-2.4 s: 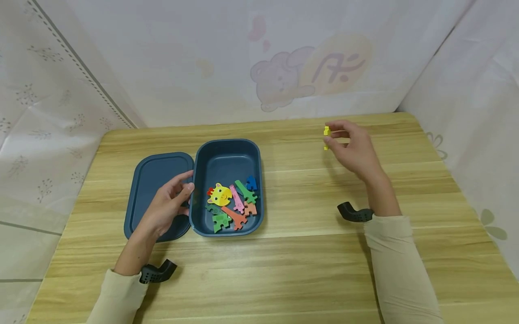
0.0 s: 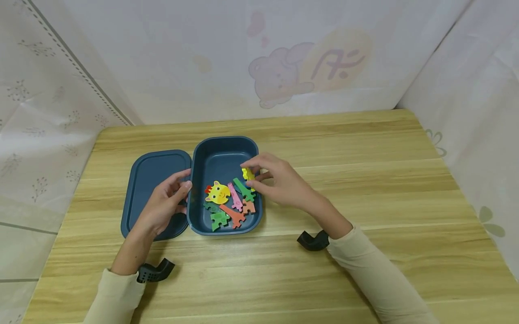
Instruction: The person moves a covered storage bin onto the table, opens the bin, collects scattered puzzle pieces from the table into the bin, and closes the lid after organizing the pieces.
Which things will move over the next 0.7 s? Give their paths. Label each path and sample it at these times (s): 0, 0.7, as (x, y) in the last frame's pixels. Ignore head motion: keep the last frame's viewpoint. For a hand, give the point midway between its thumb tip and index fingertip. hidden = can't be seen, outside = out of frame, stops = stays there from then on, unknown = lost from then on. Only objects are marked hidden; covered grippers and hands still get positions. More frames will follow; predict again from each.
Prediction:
yellow puzzle piece: (247, 176) (242, 194)
right hand: (254, 178) (249, 187)

